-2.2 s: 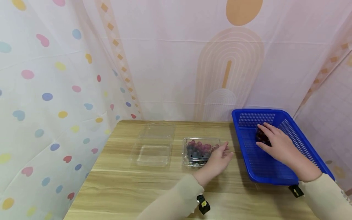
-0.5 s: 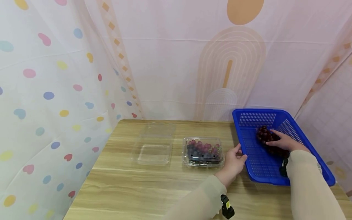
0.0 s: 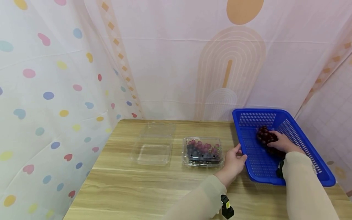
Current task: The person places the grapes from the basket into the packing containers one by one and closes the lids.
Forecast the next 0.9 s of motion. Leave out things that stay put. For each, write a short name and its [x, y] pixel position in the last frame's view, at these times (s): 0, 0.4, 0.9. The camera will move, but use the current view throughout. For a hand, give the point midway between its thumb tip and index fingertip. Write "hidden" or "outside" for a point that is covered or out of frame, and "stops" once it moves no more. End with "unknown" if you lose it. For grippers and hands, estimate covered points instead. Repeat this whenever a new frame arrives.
right hand: [260, 138] [258, 136] [256, 130]

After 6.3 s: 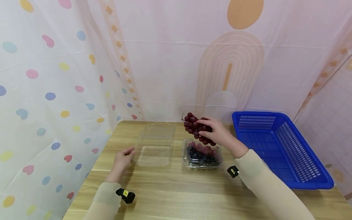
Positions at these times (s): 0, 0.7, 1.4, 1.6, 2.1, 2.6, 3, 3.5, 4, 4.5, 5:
bunch of dark red grapes: [199, 129] [183, 133] [162, 138] [158, 138] [149, 139] [147, 144] [147, 147] [148, 150] [150, 153] stops
right hand: [190, 127] [174, 131] [155, 137] [151, 138] [143, 139] [139, 144] [137, 146] [138, 148] [141, 147] [145, 156] [147, 156]

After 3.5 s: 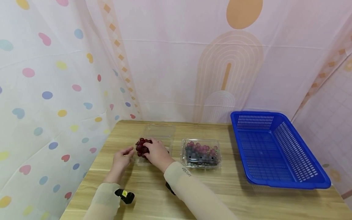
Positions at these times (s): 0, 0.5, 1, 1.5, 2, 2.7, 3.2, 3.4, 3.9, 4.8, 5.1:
right hand: [136, 148] [140, 147] [144, 156] [145, 156] [161, 132] [164, 130] [165, 122] [164, 119] [159, 125] [156, 147] [157, 153]

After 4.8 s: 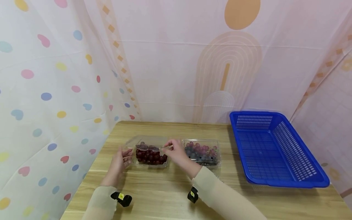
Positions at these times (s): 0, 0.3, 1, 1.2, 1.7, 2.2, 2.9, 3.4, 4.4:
left hand: [120, 147] [123, 147] [122, 151] [122, 151] [122, 151] [122, 151] [120, 151] [120, 151] [118, 161]
right hand: [156, 148] [157, 154] [157, 164] [155, 165] [154, 165] [154, 165] [156, 157] [157, 151] [157, 150]

